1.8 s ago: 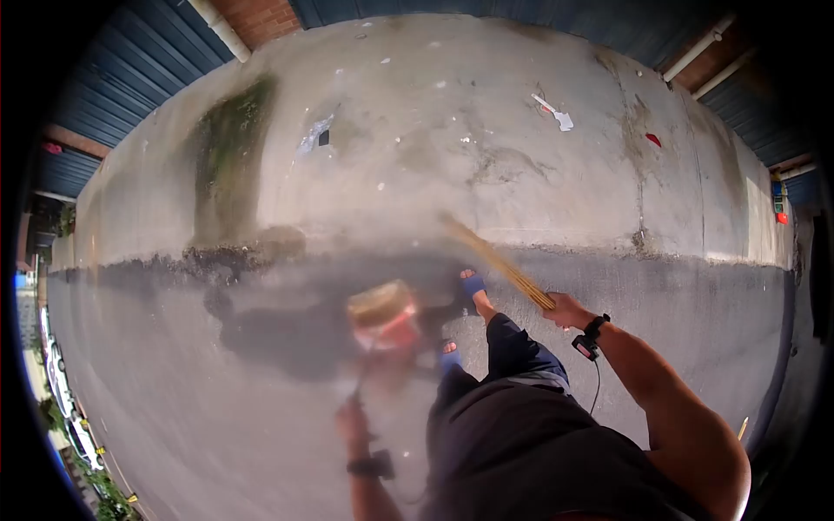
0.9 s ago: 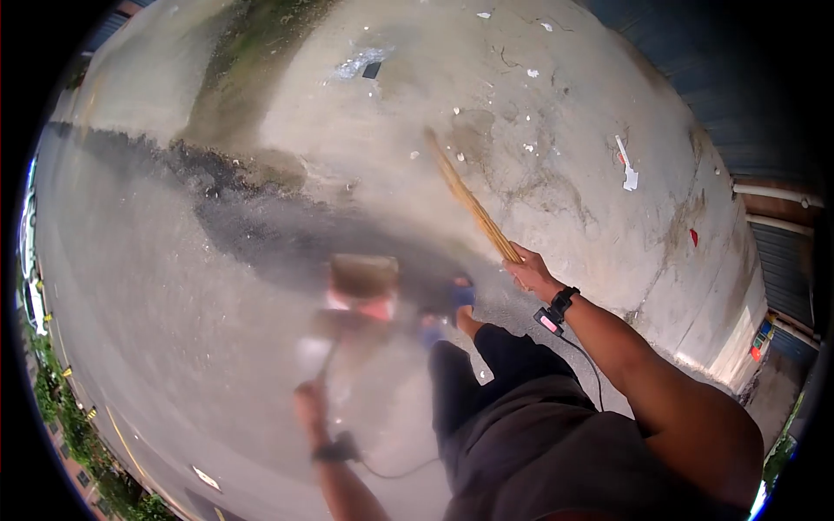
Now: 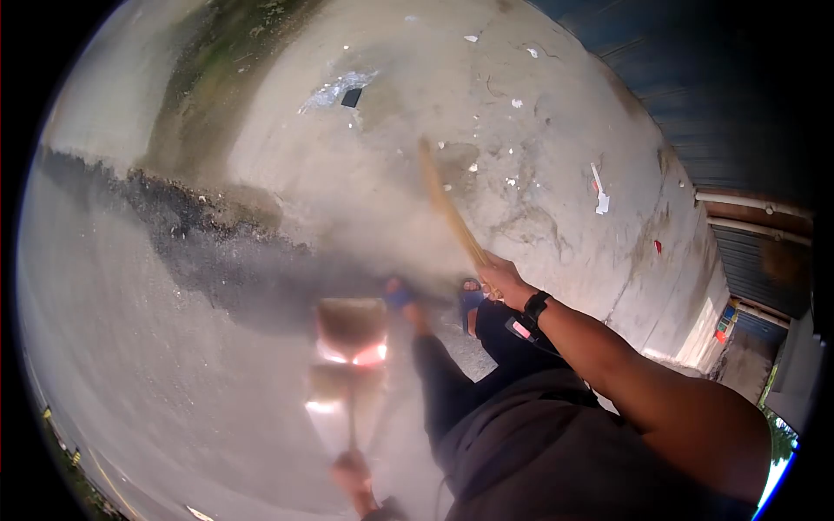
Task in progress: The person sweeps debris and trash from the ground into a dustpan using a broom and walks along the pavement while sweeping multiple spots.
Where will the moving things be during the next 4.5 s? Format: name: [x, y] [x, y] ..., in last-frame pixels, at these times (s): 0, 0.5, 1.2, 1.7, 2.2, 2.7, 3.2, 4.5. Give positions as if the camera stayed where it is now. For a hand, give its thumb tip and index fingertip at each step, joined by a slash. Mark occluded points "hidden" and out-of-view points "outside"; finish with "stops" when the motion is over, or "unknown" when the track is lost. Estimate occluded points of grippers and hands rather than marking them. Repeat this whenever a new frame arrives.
straw broom: [451, 215] [491, 195] [610, 218] [560, 196] [502, 196] [521, 148] [495, 187] [460, 69]
red long-handled dustpan: [352, 333] [384, 269] [498, 160] [503, 159] [491, 156] [475, 160] [459, 160] [345, 98]
left hand: [352, 449]/[352, 460] [378, 409]/[371, 429] [458, 242]/[446, 256] [471, 239]/[460, 251] [472, 247]/[459, 261] [449, 253]/[435, 268] [440, 259]/[430, 278] [299, 200]/[290, 231]
right hand: [475, 270]/[470, 262] [533, 237]/[528, 234] [604, 247]/[603, 249] [584, 252]/[578, 244] [526, 250]/[517, 243] [539, 199]/[537, 182] [546, 237]/[538, 212] [514, 117]/[502, 98]

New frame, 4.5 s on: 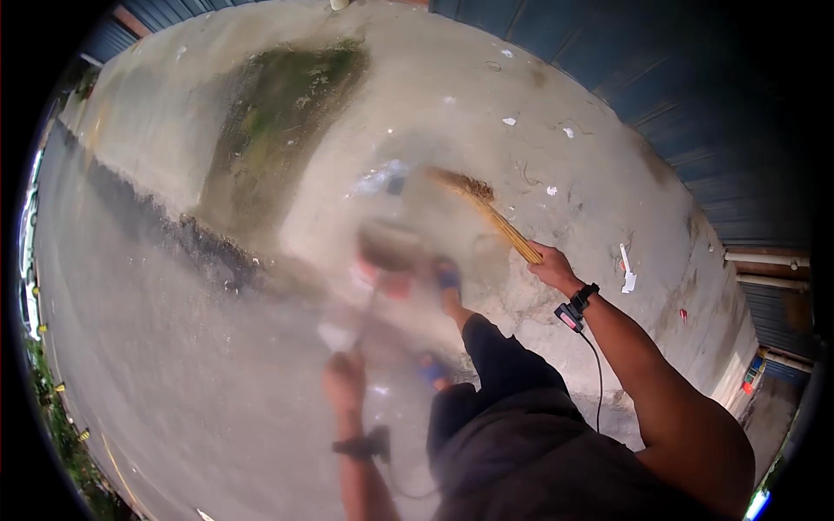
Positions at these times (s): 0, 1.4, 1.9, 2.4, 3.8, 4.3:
straw broom: [490, 212] [399, 125] [376, 205] [373, 183] [356, 208] [389, 182]
red long-handled dustpan: [388, 259] [337, 188] [316, 190] [309, 195] [301, 217] [313, 218]
left hand: [355, 350]/[349, 370] [292, 277]/[287, 291] [286, 277]/[281, 291] [284, 280]/[280, 295] [276, 302]/[277, 318] [283, 314]/[283, 329]
right hand: [533, 264]/[525, 242] [432, 156]/[426, 139] [438, 225]/[422, 207] [420, 194]/[409, 186] [404, 215]/[390, 207] [432, 208]/[429, 196]

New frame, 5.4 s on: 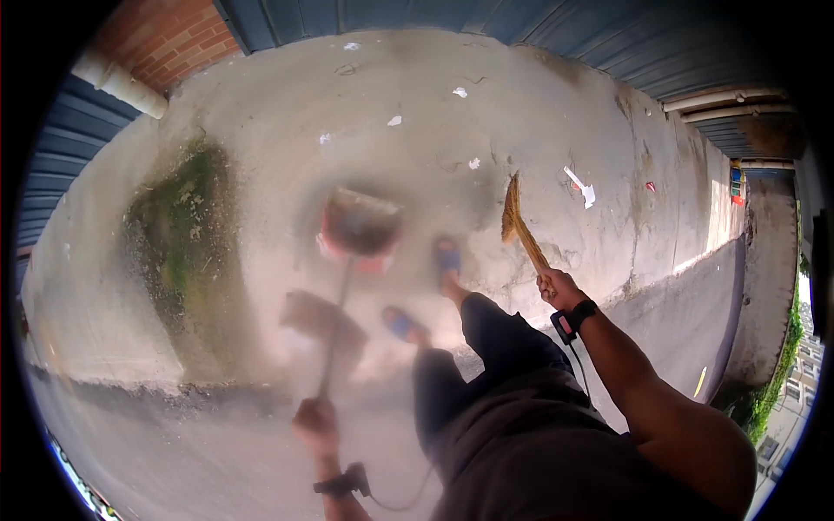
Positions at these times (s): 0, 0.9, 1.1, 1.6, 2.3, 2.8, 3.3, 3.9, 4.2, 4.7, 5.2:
straw broom: [523, 231] [506, 80] [518, 65] [448, 143] [413, 144] [389, 36] [368, 105] [369, 50] [368, 104] [361, 91] [453, 99]
red long-handled dustpan: [360, 232] [393, 117] [406, 106] [409, 102] [345, 93] [312, 93] [308, 99] [304, 98] [298, 103] [299, 105] [332, 91]
left hand: [322, 396]/[320, 410] [344, 227]/[334, 241] [365, 191]/[353, 205] [358, 178]/[346, 194] [330, 184]/[319, 200] [283, 191]/[276, 208] [297, 199]/[292, 215] [301, 198]/[295, 214] [295, 203]/[289, 221] [293, 210]/[289, 228] [320, 195]/[313, 213]
right hand: [540, 268]/[540, 275] [531, 120]/[532, 123] [533, 94]/[535, 97] [498, 188]/[491, 180] [480, 174]/[480, 169] [437, 57]/[436, 46] [439, 111]/[429, 101] [409, 64]/[403, 56] [449, 105]/[437, 96] [414, 103]/[403, 94] [514, 134]/[509, 129]

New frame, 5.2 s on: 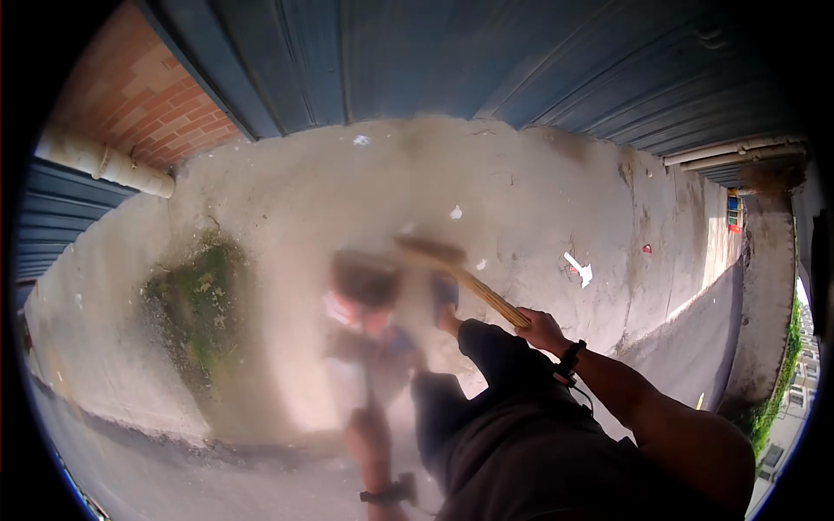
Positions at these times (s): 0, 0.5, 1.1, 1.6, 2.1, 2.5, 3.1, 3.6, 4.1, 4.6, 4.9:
straw broom: [470, 281] [555, 157] [549, 190] [519, 214] [521, 188] [500, 244] [524, 206] [499, 289] [508, 254] [494, 295] [515, 289]
red long-handled dustpan: [364, 292] [451, 227] [484, 205] [483, 205] [480, 210] [473, 219] [453, 259] [458, 264] [458, 276] [462, 280] [454, 285]
left hand: [374, 408]/[371, 419] [422, 358]/[417, 369] [478, 315]/[472, 326] [484, 313]/[479, 323] [479, 323]/[473, 334] [475, 326]/[467, 339] [441, 363]/[436, 375] [446, 364]/[439, 376] [443, 384]/[437, 394] [433, 389]/[427, 402] [407, 410]/[402, 421]
right hand: [520, 326]/[516, 315] [578, 192]/[576, 191] [589, 233]/[585, 216] [546, 256]/[540, 246] [559, 231]/[552, 212] [543, 280]/[536, 265] [542, 245]/[541, 239] [542, 345]/[539, 328] [534, 298]/[531, 285] [534, 341]/[528, 336] [547, 339]/[544, 338]

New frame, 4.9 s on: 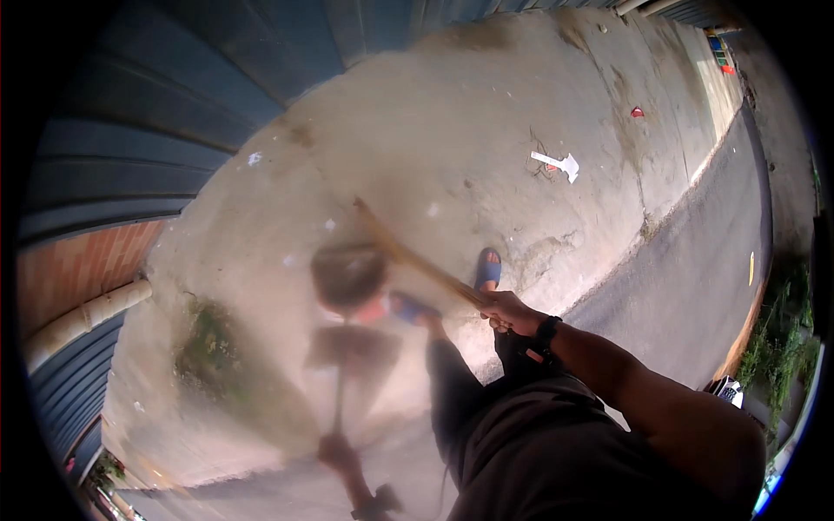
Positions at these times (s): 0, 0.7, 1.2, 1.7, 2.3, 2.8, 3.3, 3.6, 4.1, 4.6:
straw broom: [414, 260] [451, 271] [571, 186] [599, 166] [518, 84] [603, 123] [650, 204] [662, 207] [625, 173] [623, 154]
red long-handled dustpan: [351, 281] [366, 282] [425, 236] [465, 169] [478, 146] [480, 131] [555, 145] [590, 162] [613, 158] [605, 162]
long torn white cardboard piece: [560, 164] [560, 164] [560, 164] [560, 164] [560, 164] [560, 164] [560, 164] [560, 164] [522, 170] [525, 169]
left hand: [336, 430]/[337, 439] [341, 439]/[351, 451] [371, 393]/[370, 409] [408, 304]/[395, 321] [454, 260]/[441, 280] [476, 243]/[466, 265] [568, 225]/[560, 247] [601, 228]/[593, 238] [625, 239]/[623, 248] [618, 244]/[617, 253]
right hand: [479, 308]/[478, 306] [507, 297]/[505, 300] [599, 238]/[590, 233] [622, 211]/[615, 209] [547, 125]/[544, 127] [645, 169]/[632, 166] [673, 246]/[664, 239] [664, 226]/[663, 229] [639, 215]/[636, 216] [633, 193]/[631, 186]

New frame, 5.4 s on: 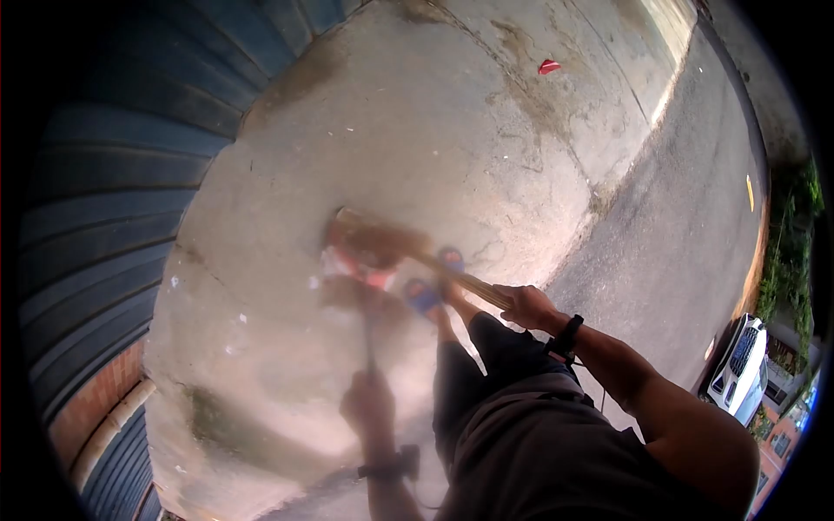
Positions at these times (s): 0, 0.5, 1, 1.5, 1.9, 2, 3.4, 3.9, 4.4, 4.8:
straw broom: [427, 262] [445, 236] [433, 263] [406, 294] [425, 270] [418, 245] [591, 168] [521, 197] [504, 160] [565, 187]
red long-handled dustpan: [362, 254] [361, 270] [353, 283] [353, 285] [352, 289] [353, 290] [475, 226] [496, 188] [486, 195] [505, 207]
long torn white cardboard piece: [366, 249] [362, 265] [360, 275] [360, 276] [360, 277] [361, 279] [422, 244] [433, 231] [443, 219] hidden
left hand: [376, 372]/[370, 386] [378, 391]/[373, 404] [383, 408]/[379, 419] [382, 407]/[378, 420] [384, 414]/[379, 424] [385, 414]/[380, 424] [461, 363]/[451, 376] [511, 312]/[505, 326] [517, 319]/[510, 331] [519, 324]/[510, 337]
right hand: [505, 316]/[497, 286] [476, 290]/[476, 276] [506, 311]/[496, 286] [469, 336]/[461, 316] [500, 313]/[489, 285] [485, 291]/[476, 266] [604, 200]/[605, 205] [563, 242]/[561, 245] [544, 197]/[537, 193] [616, 243]/[604, 234]

